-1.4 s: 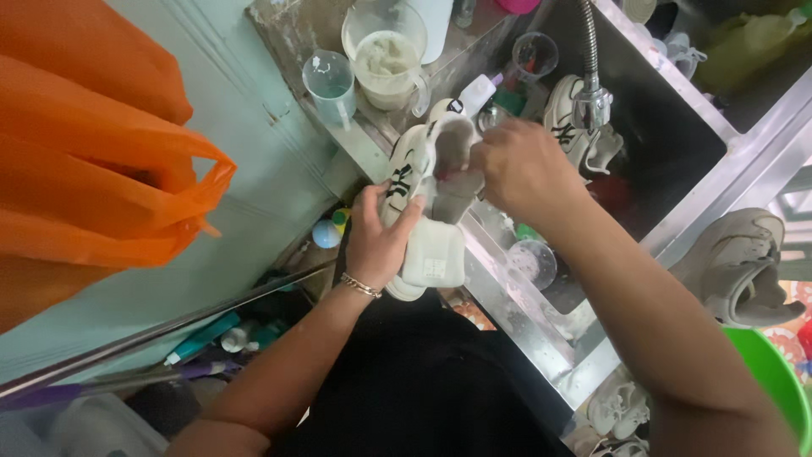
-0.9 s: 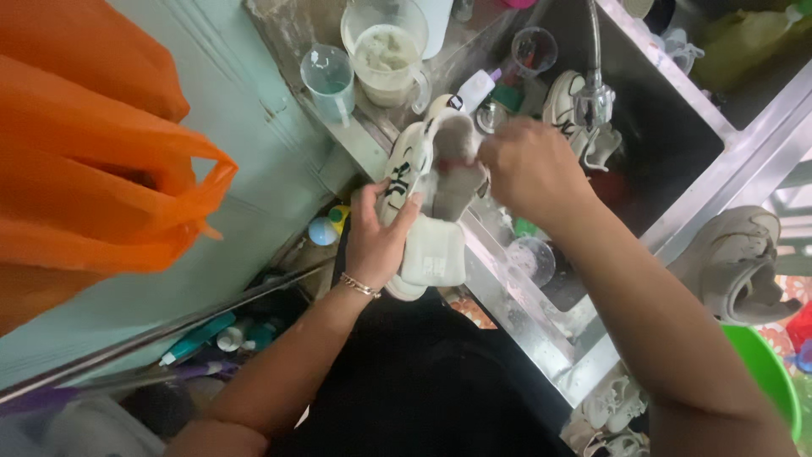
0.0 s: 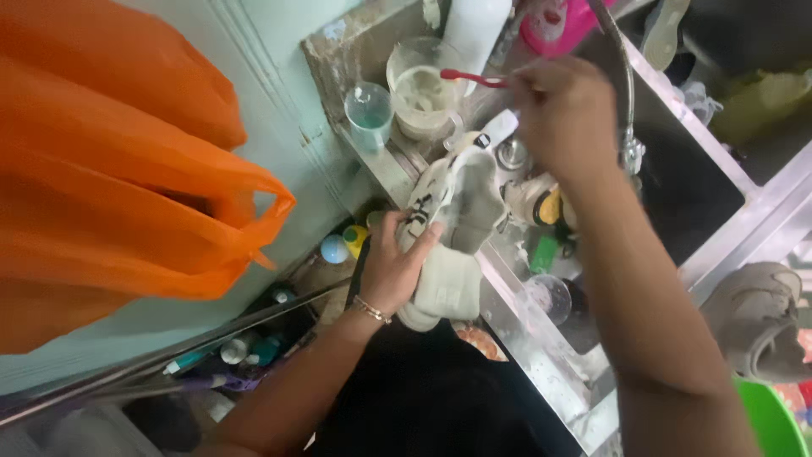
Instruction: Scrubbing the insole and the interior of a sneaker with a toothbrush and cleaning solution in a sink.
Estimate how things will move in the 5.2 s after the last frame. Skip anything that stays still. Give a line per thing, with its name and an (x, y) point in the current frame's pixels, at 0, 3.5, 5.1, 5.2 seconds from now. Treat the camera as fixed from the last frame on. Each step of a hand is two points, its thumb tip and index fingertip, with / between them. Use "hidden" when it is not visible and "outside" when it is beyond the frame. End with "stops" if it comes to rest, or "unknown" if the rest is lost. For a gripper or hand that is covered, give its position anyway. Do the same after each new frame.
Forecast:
white sneaker with black logo: (448, 228) outside hidden hidden
left hand: (436, 228)/(416, 218) outside unknown

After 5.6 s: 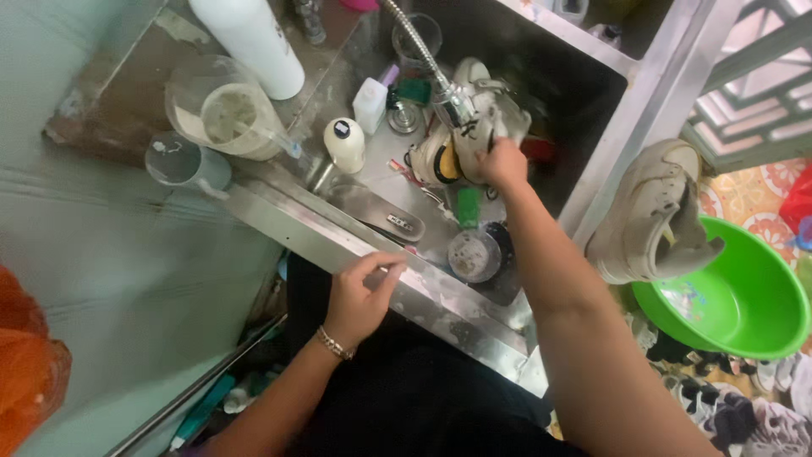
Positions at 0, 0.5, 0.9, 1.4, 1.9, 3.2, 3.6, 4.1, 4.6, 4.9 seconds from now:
white sneaker with black logo and black sole: (485, 124) (453, 181) (389, 166) (396, 164) (391, 160) (414, 209) (478, 300) (469, 304) stops
green scrub brush: (468, 206) (468, 206) (468, 206) (468, 206) (463, 209) (485, 233) (515, 272) (501, 260) (437, 309) (433, 317)
left hand: (405, 268)/(407, 263) (490, 224)/(425, 182) (400, 230)/(365, 181) (397, 244)/(372, 195) (404, 243)/(371, 190) (409, 283)/(399, 205) (444, 351)/(456, 267) (456, 352)/(452, 279) (450, 352)/(441, 285) (451, 352)/(441, 295)
right hand: (473, 155)/(492, 149) (478, 229)/(471, 236) (477, 227)/(475, 227) outside (450, 199)/(470, 195) (486, 263)/(498, 218) (552, 281)/(530, 268) (510, 242)/(520, 260) (447, 279)/(455, 297) (425, 287)/(440, 303)

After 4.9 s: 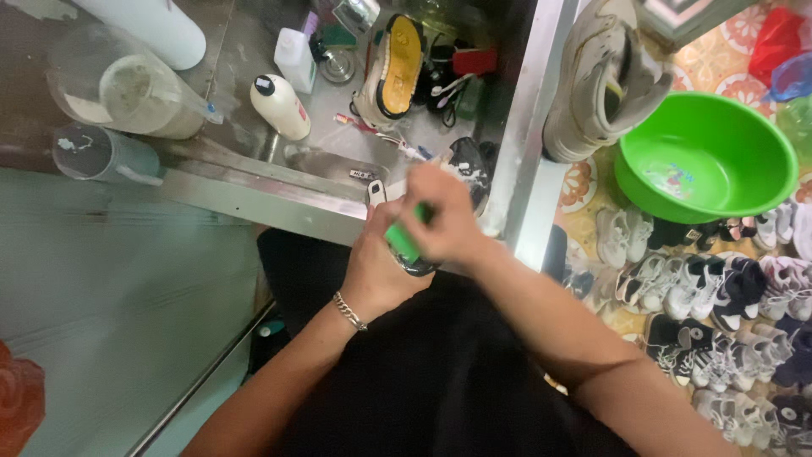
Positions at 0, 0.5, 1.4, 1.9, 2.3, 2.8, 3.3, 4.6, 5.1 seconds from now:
white sneaker with black logo and black sole: (431, 209) (429, 215) (431, 211) (405, 218) (391, 219) (381, 223) (374, 217) (369, 249) (370, 249)
green scrub brush: (405, 237) (451, 174) (470, 209) (446, 217) (438, 197) (429, 209) (389, 282) (381, 216) (404, 172)
left hand: (431, 266)/(407, 215) (437, 270)/(407, 215) (441, 270)/(407, 205) (416, 276)/(371, 210) (408, 285)/(365, 220) (385, 295)/(346, 230) (384, 287)/(336, 223) (369, 325)/(336, 254) (375, 326)/(335, 258)
right hand: (385, 207)/(406, 220) (457, 141)/(466, 149) (479, 180)/(488, 199) (456, 184)/(464, 205) (436, 165)/(445, 186) (433, 177)/(443, 200) (379, 252)/(399, 268) (394, 186)/(398, 201) (414, 144)/(428, 160)

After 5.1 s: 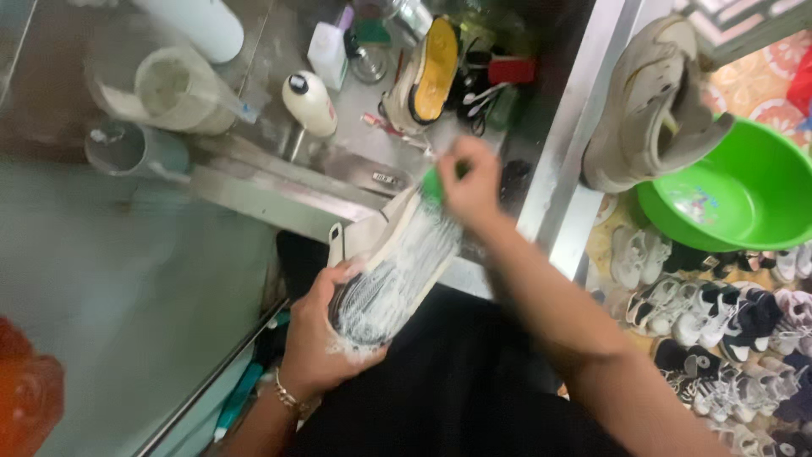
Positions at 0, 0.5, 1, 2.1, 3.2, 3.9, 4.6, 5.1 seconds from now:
white sneaker with black logo and black sole: (393, 264) (396, 256) (400, 250) (403, 246) (401, 231) (418, 183) (409, 187) (408, 180)
green scrub brush: (434, 185) (452, 184) (417, 281) (465, 210) (505, 164) (479, 122) (463, 136) (452, 153)
left hand: (393, 345)/(357, 271) (398, 330)/(360, 259) (410, 327)/(369, 256) (418, 322)/(367, 248) (412, 314)/(346, 249) (425, 162)/(439, 73) (356, 88)/(392, 112) (369, 93)/(415, 93)
right hand: (447, 157)/(460, 175) (450, 149)/(467, 173) (401, 247)/(430, 265) (469, 179)/(481, 198) (548, 127)/(492, 129) (425, 192)/(439, 94) (444, 147)/(455, 127) (433, 168)/(433, 163)

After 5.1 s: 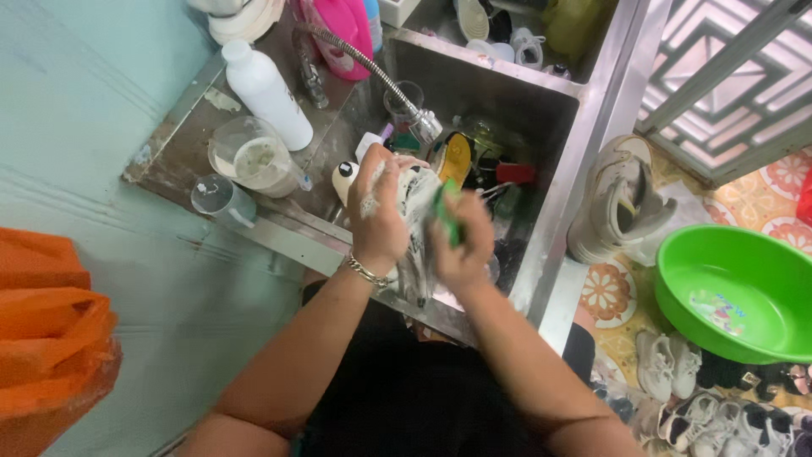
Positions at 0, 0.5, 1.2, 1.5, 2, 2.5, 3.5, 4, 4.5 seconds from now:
white sneaker with black logo and black sole: (412, 222) (410, 220) (399, 228) (399, 226) (403, 218) (399, 218) (380, 217) (372, 222) (365, 255)
green scrub brush: (448, 213) (435, 232) (447, 236) (437, 247) (428, 258) (446, 230) (440, 230) (431, 273) (440, 257)
left hand: (391, 163)/(421, 168) (387, 166)/(412, 181) (406, 176)/(382, 183) (401, 172)/(379, 177) (398, 171)/(382, 174) (395, 171)/(382, 170) (372, 178)/(350, 181) (348, 195)/(325, 187) (332, 324)/(320, 302)
right hand: (433, 222)/(434, 220) (420, 247)/(428, 224) (438, 245)/(441, 239) (425, 258)/(430, 242) (413, 271)/(419, 252) (434, 236)/(441, 220) (427, 236)/(435, 221) (416, 290)/(421, 268) (458, 291)/(460, 288)

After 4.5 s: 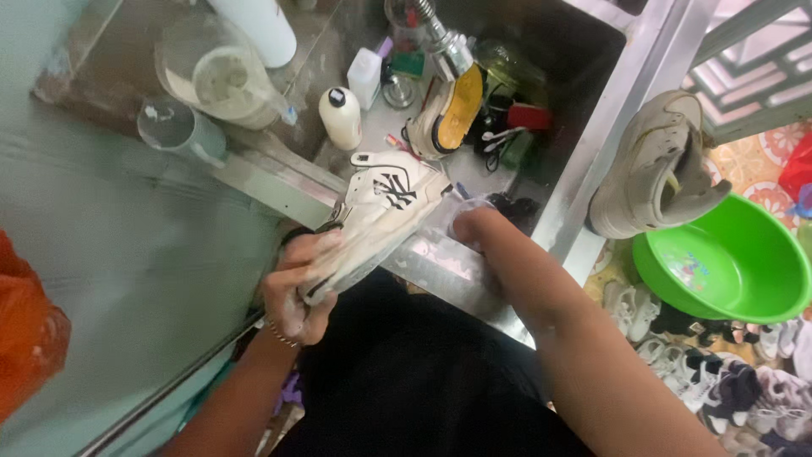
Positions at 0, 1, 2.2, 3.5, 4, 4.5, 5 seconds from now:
white sneaker with black logo and black sole: (374, 218) (403, 204) (396, 201) (397, 206) (415, 217) (427, 214) (432, 210)
green scrub brush: (453, 216) (477, 181) (424, 219) (432, 218) (471, 219) (452, 268) (441, 283)
left hand: (335, 301)/(320, 273) (385, 265)/(406, 231) (388, 254)/(410, 230) (396, 273)/(385, 224) (420, 290)/(406, 230) (431, 283)/(411, 209) (445, 280)/(421, 205)
right hand: (455, 241)/(456, 237) (477, 156)/(492, 173) (418, 197)/(432, 201) (432, 189)/(448, 202) (480, 191)/(490, 208) (454, 233)/(470, 253) (436, 252)/(452, 261)

